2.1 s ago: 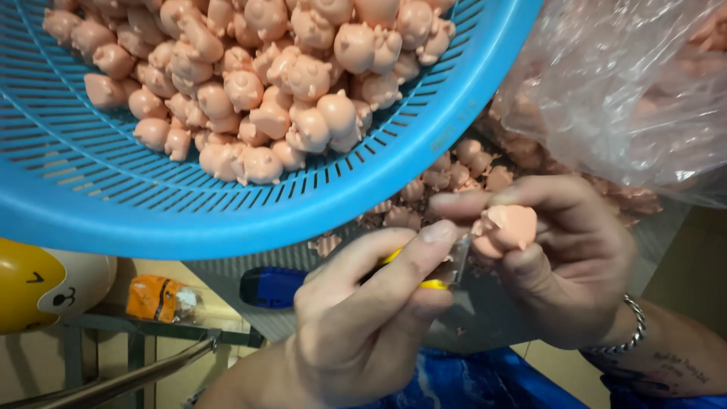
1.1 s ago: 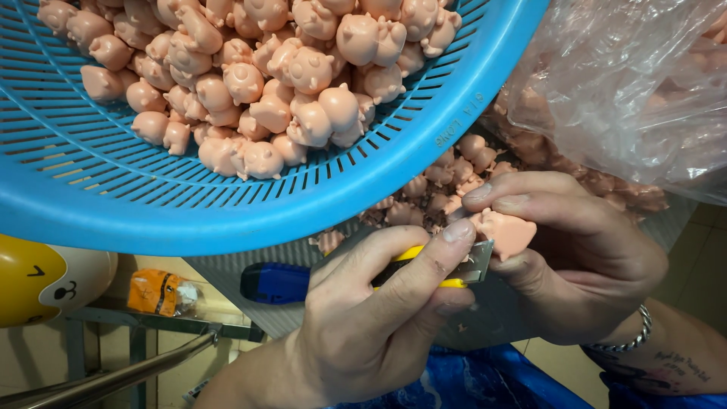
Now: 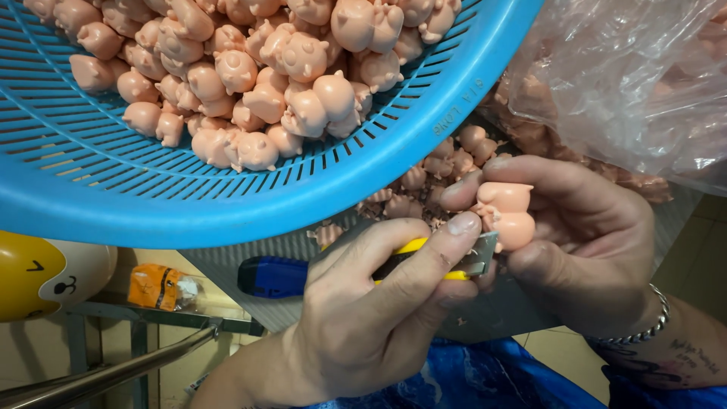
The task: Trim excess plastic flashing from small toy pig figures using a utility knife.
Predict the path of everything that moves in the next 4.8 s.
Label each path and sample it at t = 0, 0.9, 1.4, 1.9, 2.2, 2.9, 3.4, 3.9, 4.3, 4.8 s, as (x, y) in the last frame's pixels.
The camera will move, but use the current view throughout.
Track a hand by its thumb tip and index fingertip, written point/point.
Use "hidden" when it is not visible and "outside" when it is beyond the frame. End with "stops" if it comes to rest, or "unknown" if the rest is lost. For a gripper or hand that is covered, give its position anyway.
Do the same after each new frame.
yellow utility knife: (448, 257) (449, 262) (435, 247) (416, 306) (410, 299) (431, 287) (361, 287) (385, 283) (432, 264) (437, 260)
pink toy pig figure: (504, 215) (508, 228) (512, 208) (472, 233) (469, 237) (506, 193) (382, 33) stops
pink toy pig figure: hidden hidden hidden hidden hidden hidden hidden (444, 214) (493, 222) (495, 234)
left hand: (470, 279)/(472, 231) (470, 288)/(478, 240) (452, 277)/(454, 224) (452, 279)/(451, 239) (453, 276)/(445, 245) (480, 328)/(446, 198) (366, 320)/(381, 230) (412, 311)/(400, 224) (463, 296)/(455, 225) (462, 289)/(466, 231)
right hand: (523, 265)/(500, 170) (501, 268)/(498, 193) (518, 244)/(504, 157) (481, 272)/(464, 186) (485, 273)/(457, 189) (520, 229)/(501, 139) (507, 217)/(493, 167) (446, 238)/(444, 199) (506, 257)/(478, 199) (510, 267)/(482, 202)

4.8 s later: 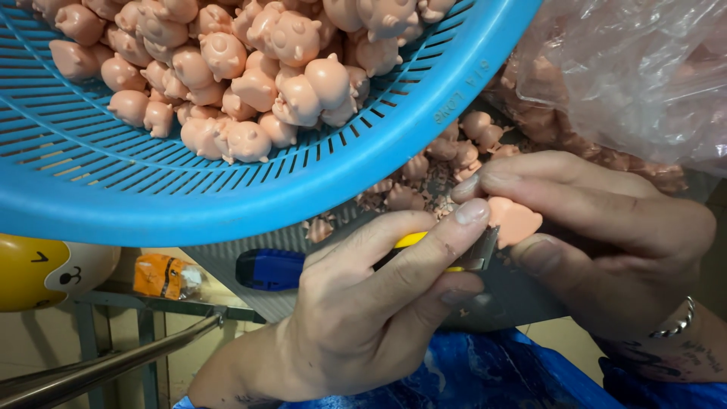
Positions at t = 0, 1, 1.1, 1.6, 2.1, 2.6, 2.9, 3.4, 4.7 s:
yellow utility knife: (445, 250) (454, 258) (452, 252) (446, 252) (447, 249) (436, 245) (428, 255) (357, 292) (431, 256)
pink toy pig figure: (509, 222) (521, 203) (515, 201) (509, 206) (508, 206) (504, 209) (513, 190) hidden hidden
left hand: (473, 280)/(477, 219) (477, 284)/(470, 200) (479, 284)/(481, 201) (486, 284)/(492, 223) (479, 279)/(489, 226) (474, 270)/(472, 226) (466, 288)/(456, 225) (361, 325)/(332, 207) (464, 289)/(453, 218)
right hand: (524, 257)/(496, 188) (534, 250)/(511, 157) (529, 244)/(502, 159) (538, 234)/(493, 160) (523, 241)/(512, 160) (498, 246)/(513, 166) (526, 225)/(509, 130) (445, 223)/(436, 187) (502, 259)/(494, 186)

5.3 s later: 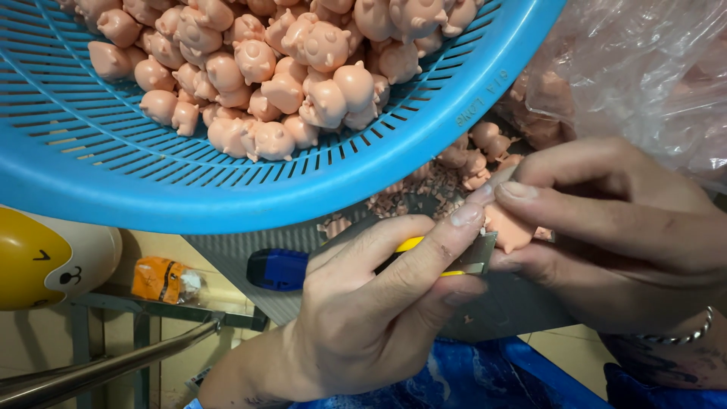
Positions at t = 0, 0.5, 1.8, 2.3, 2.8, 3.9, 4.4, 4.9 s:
yellow utility knife: (445, 253) (443, 253) (447, 263) (449, 264) (447, 265) (433, 277) (442, 283) (402, 261)
pink toy pig figure: (509, 225) (505, 221) (499, 222) (499, 226) (499, 224) (508, 217) (504, 211) (494, 225)
left hand: (476, 281)/(475, 218) (472, 279)/(468, 225) (479, 289)/(464, 212) (472, 290)/(464, 206) (470, 291)/(469, 216) (479, 309)/(486, 244) (491, 320)/(498, 262) (443, 288)/(413, 211)
right hand: (502, 268)/(518, 203) (499, 259)/(503, 212) (535, 228)/(497, 193) (533, 232)/(492, 193) (530, 247)/(503, 209) (533, 202)/(495, 181) (533, 234)/(522, 171) (526, 251)/(523, 190)

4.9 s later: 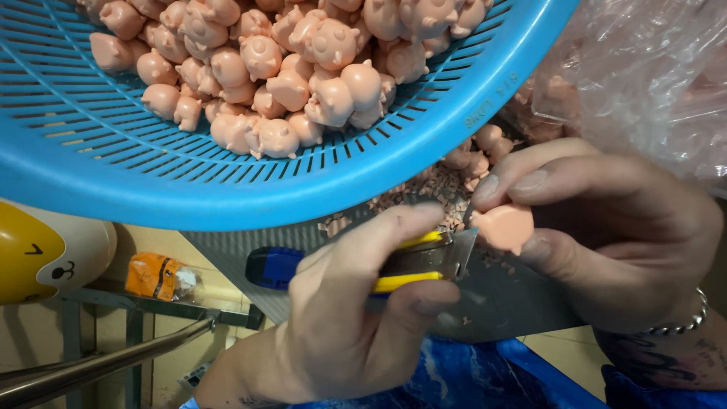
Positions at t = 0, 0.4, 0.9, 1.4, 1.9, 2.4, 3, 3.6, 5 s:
yellow utility knife: (411, 261) (404, 262) (398, 263) (380, 309) (398, 315) (447, 293) (454, 278) (457, 279) (464, 276)
pink toy pig figure: (504, 226) (505, 211) (508, 209) (384, 121) (255, 29) stops
pink toy pig figure: hidden hidden hidden (473, 241) (469, 240) (514, 230) (527, 245) (520, 272) (534, 245)
left hand: (452, 288)/(422, 212) (429, 289)/(406, 222) (426, 286)/(403, 219) (388, 349)/(388, 268) (419, 337)/(392, 273) (491, 315)/(471, 243) (482, 310)/(480, 243) (480, 310)/(486, 256) (501, 310)/(507, 255)
right hand: (531, 253)/(528, 193) (539, 230)/(514, 150) (547, 207)/(507, 158) (575, 178)/(527, 116) (481, 265)/(457, 221) (540, 253)/(517, 197) (518, 283)/(515, 203) (496, 291)/(505, 236) (539, 291)/(530, 200)

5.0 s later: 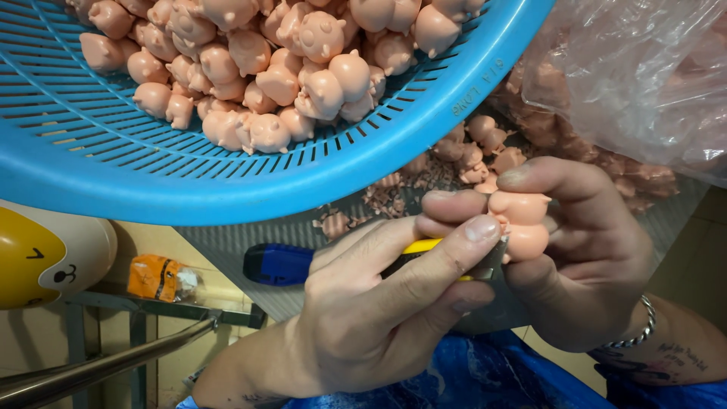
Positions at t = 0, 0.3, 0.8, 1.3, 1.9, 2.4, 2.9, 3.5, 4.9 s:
yellow utility knife: (450, 258) (451, 261) (447, 255) (439, 250) (451, 252) (418, 271) (288, 315) (407, 292) (445, 242)
pink toy pig figure: (519, 224) (520, 226) (514, 227) (513, 208) (505, 214) (553, 174) hidden hidden hidden
pink toy pig figure: hidden hidden hidden hidden hidden hidden hidden (483, 191) (542, 166)
left hand: (487, 291)/(491, 234) (485, 294)/(491, 241) (478, 282)/(482, 230) (466, 280)/(470, 222) (473, 283)/(470, 208) (452, 300)/(432, 204) (335, 290)/(237, 237) (452, 331)/(417, 217) (463, 270)/(452, 204)
right hand: (527, 272)/(518, 183) (522, 272)/(519, 188) (498, 255)/(517, 195) (525, 258)/(503, 173) (512, 254)/(496, 177) (557, 228)/(539, 131) (451, 240)/(429, 210) (488, 237)/(483, 157) (551, 202)/(590, 112)

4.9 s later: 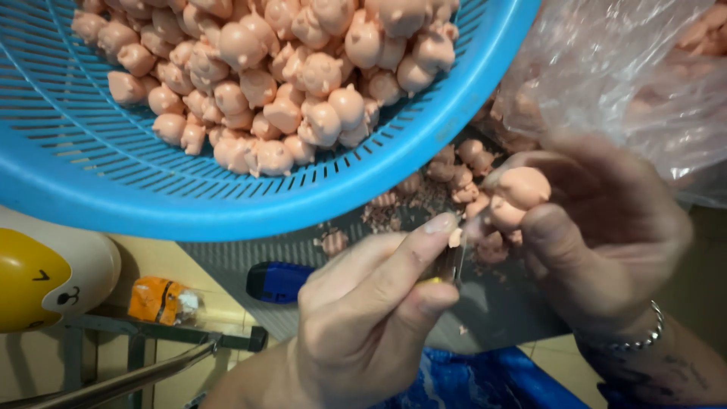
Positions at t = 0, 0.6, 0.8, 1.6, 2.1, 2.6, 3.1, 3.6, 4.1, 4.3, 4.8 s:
yellow utility knife: (437, 264) (445, 272) (446, 275) (448, 271) (437, 267) (428, 285) (363, 283) (326, 290) (363, 313) (319, 361) (429, 271)
pink toy pig figure: (518, 198) (501, 228) (500, 232) (500, 234) (505, 240) (527, 215) (426, 40) (262, 88) stops
pink toy pig figure: (333, 242) (333, 242) (333, 242) (333, 242) (333, 242) (333, 242) (333, 242) (333, 242) (383, 260) (464, 209) (486, 226)
left hand: (453, 289)/(443, 229) (482, 300)/(483, 246) (480, 304)/(480, 250) (474, 300)/(476, 250) (468, 292)/(468, 249) (454, 304)/(433, 222) (420, 269)/(409, 259) (289, 388)/(279, 391) outside (395, 388)/(377, 346) (448, 304)/(436, 224)
right hand: (537, 226)/(567, 144) (515, 275)/(496, 191) (512, 278)/(496, 196) (497, 281)/(496, 198) (498, 285)/(520, 222) (534, 251)/(514, 163) (521, 171)/(518, 113) (357, 311)/(338, 235) (386, 275)/(373, 241) (478, 255)/(462, 167) (488, 263)/(492, 183)

